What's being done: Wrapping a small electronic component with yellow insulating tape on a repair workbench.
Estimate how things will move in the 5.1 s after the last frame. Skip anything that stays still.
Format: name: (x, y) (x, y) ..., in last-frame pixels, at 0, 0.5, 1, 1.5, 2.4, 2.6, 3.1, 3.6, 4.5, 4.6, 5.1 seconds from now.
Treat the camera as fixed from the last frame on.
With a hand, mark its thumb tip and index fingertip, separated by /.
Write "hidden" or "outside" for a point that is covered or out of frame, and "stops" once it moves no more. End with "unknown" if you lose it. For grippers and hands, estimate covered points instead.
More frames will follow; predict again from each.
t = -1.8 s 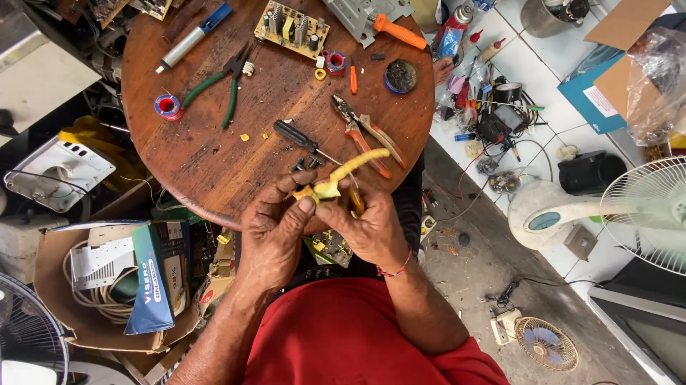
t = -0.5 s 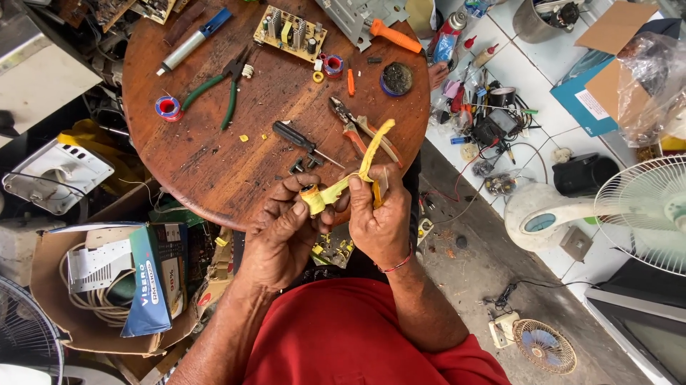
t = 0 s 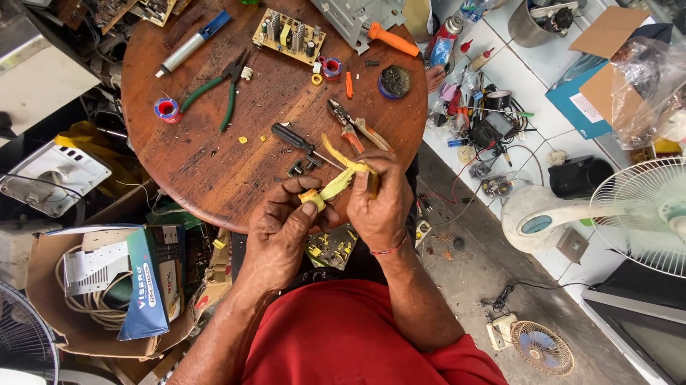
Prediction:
small yellow-taped transformer bobbin: (311, 200) (302, 202) (303, 193) (298, 194) (299, 195) (307, 200) (291, 190) (287, 187) (274, 182) (278, 181) (282, 187)
long strip of yellow tape: (352, 169) (348, 171) (358, 171) (357, 177) (366, 169) (369, 167) (361, 161) (368, 163) (420, 175) (379, 177) (340, 200)
yellow utility knife: (372, 184) (386, 167) (405, 173) (410, 181) (419, 174) (415, 172) (424, 160) (434, 167) (469, 152) (435, 148) (383, 189)
left hand: (313, 206)/(320, 184) (290, 187)/(306, 192) (313, 203)/(303, 177) (309, 201)/(301, 177) (307, 203)/(303, 184) (310, 207)/(311, 187) (290, 199)/(294, 174) (287, 193)/(292, 169) (271, 183)/(275, 161) (272, 185)/(277, 164) (291, 196)/(269, 176)
right hand: (367, 163)/(364, 162) (360, 160)/(383, 135) (389, 155)/(387, 154) (392, 159)/(393, 166) (420, 145)/(416, 149) (416, 138)/(414, 146) (419, 133)/(420, 137) (436, 136)/(439, 137) (469, 126)/(474, 125) (413, 130)/(409, 131) (356, 182)/(351, 170)

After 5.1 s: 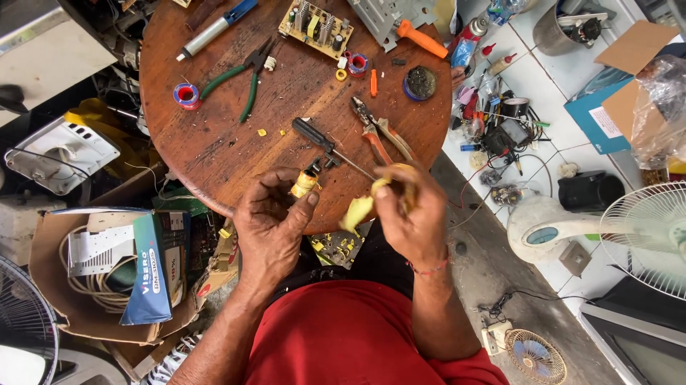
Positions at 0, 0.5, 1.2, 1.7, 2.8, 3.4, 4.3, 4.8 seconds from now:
small yellow-taped transformer bobbin: (304, 186) (318, 193) (307, 208) (204, 161) (311, 184) (318, 200) (327, 225) (317, 210)
long strip of yellow tape: (364, 203) (357, 225) (374, 207) (363, 242) (272, 178) stops
yellow utility knife: (408, 195) (370, 213) (393, 196) (348, 214) (323, 173) stops
left hand: (313, 196)/(292, 173) (320, 201)/(306, 180) (298, 213)/(310, 194) (190, 172)/(196, 152) (306, 196)/(304, 181) (314, 211)/(311, 198) (322, 236)/(320, 213) (315, 226)/(311, 205)
right hand: (381, 186)/(376, 174) (339, 201)/(333, 172) (369, 183)/(365, 176) (350, 217)/(340, 205) (355, 213)/(340, 216) (363, 190)/(355, 193) (358, 185)/(338, 159) (362, 228)/(354, 213)

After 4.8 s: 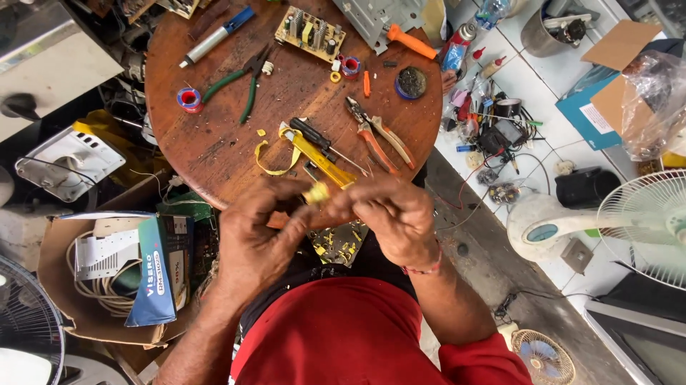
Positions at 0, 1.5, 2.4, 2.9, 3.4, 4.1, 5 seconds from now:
small yellow-taped transformer bobbin: (316, 194) (303, 207) (289, 200) hidden hidden (342, 218) (271, 195)
left hand: (315, 208)/(310, 189) (304, 209)/(309, 176) (289, 200)/(298, 170) (367, 219)/(349, 173) (346, 199)/(346, 192) (367, 205)/(371, 205) (271, 199)/(268, 183)
right hand: (358, 209)/(350, 193) (327, 177)/(321, 176) (403, 158)/(395, 159) (389, 171)/(376, 167) (366, 185)/(359, 185) (377, 215)/(375, 207) (502, 255)/(521, 254)

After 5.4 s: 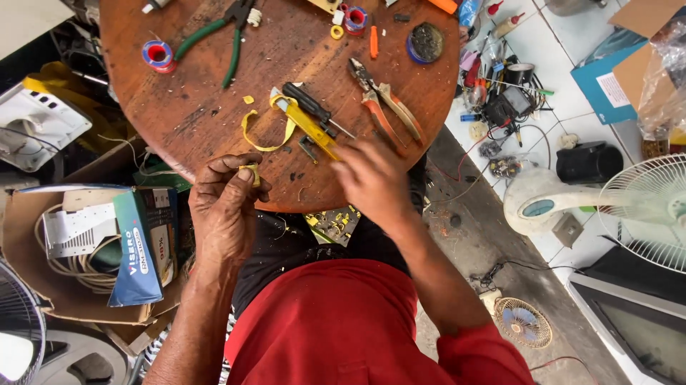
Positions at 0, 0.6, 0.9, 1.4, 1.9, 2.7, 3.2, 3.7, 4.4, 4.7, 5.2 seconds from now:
small yellow-taped transformer bobbin: (250, 174) (258, 184) (273, 175) hidden hidden (242, 162) (229, 168) (250, 178) (261, 197) (244, 217) (266, 207)
long strip of yellow tape: (264, 148) (311, 52) (300, 45) (298, 32) (213, 44) hidden hidden hidden hidden hidden hidden
yellow utility knife: (309, 127) (293, 107) (304, 126) (315, 118) (305, 117) (289, 115) (339, 180) (261, 208) (284, 208) (285, 215) (287, 226)
left hand: (247, 172)/(249, 159) (258, 189)/(258, 173) (278, 180)/(275, 165) (340, 171)/(340, 156) (349, 183)/(347, 165) (233, 162)/(234, 149) (217, 179)/(222, 147) (246, 191)/(240, 154) (251, 206)/(259, 175) (235, 218)/(249, 202) (257, 224)/(259, 185)
right hand: (336, 162)/(332, 149) (322, 75)/(318, 67) (305, 59)/(302, 65) (302, 50)/(302, 60) (239, 57)/(252, 85) (315, 132)/(313, 113) (334, 206)/(332, 178) (289, 221)/(272, 183) (301, 210)/(284, 185) (414, 148)/(421, 109) (304, 233)/(290, 192)

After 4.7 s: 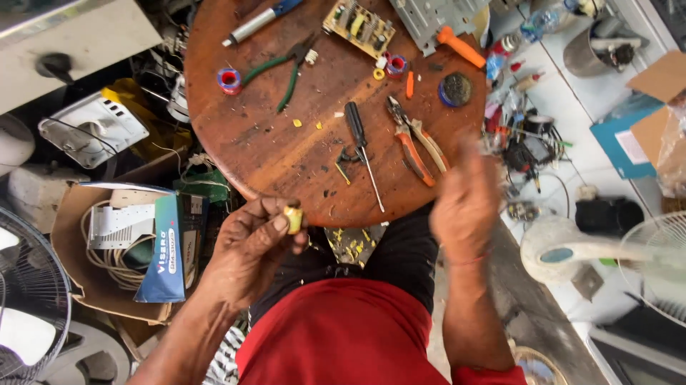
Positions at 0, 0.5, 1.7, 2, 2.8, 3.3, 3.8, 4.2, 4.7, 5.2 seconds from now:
small yellow-taped transformer bobbin: (293, 219) (324, 206) (336, 213) (339, 211) (343, 225) (350, 222) (351, 223) (355, 211) (370, 220) (358, 199)
yellow utility knife: (341, 212) (339, 222) (353, 226) (366, 227) (401, 231) (391, 241) (412, 213) (419, 220) (448, 200) (443, 228)
left hand: (287, 217)/(296, 207) (316, 219)/(319, 187) (339, 229)/(331, 198) (343, 223)/(335, 199) (349, 235)/(340, 212) (362, 235)/(353, 208) (348, 230)/(356, 208) (370, 228)/(356, 193) (370, 234)/(376, 199) (370, 212)/(357, 194)
right hand: (451, 172)/(457, 140) (345, 238)/(338, 199) (362, 235)/(344, 201) (375, 229)/(360, 191) (356, 233)/(371, 203) (376, 219)/(385, 209) (387, 200)/(404, 200) (397, 205)/(416, 201) (422, 185)/(436, 183) (416, 211)/(430, 204)

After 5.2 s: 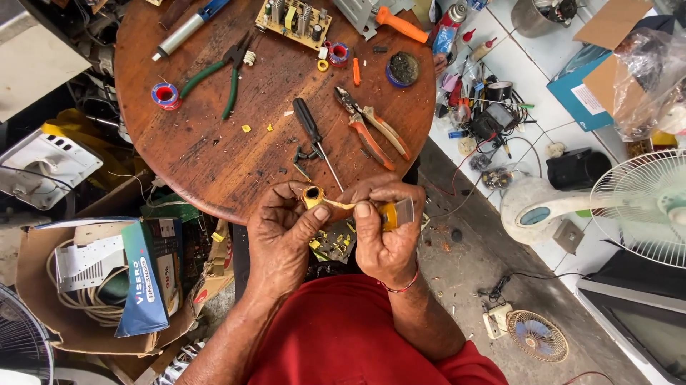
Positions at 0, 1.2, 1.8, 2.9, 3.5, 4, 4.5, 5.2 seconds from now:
small yellow-taped transformer bobbin: (314, 198) (300, 204) (301, 211) (306, 211) (308, 210) (318, 211) (287, 189) (306, 209)
yellow utility knife: (393, 215) (314, 226) hidden (320, 236) (371, 202) (367, 208) (370, 248) (358, 226)
left hand: (328, 209)/(313, 193) (295, 216)/(309, 195) (303, 222)/(307, 205) (309, 222)/(291, 220) (316, 217)/(293, 205) (324, 223)/(317, 207) (295, 192)/(278, 188) (310, 220)/(301, 211)
right hand: (365, 203)/(377, 193) (330, 238)/(314, 199) (329, 233)/(309, 196) (333, 242)/(328, 218) (328, 213)/(338, 178) (339, 211)/(348, 193) (338, 246)/(346, 231) (335, 235)/(353, 186)

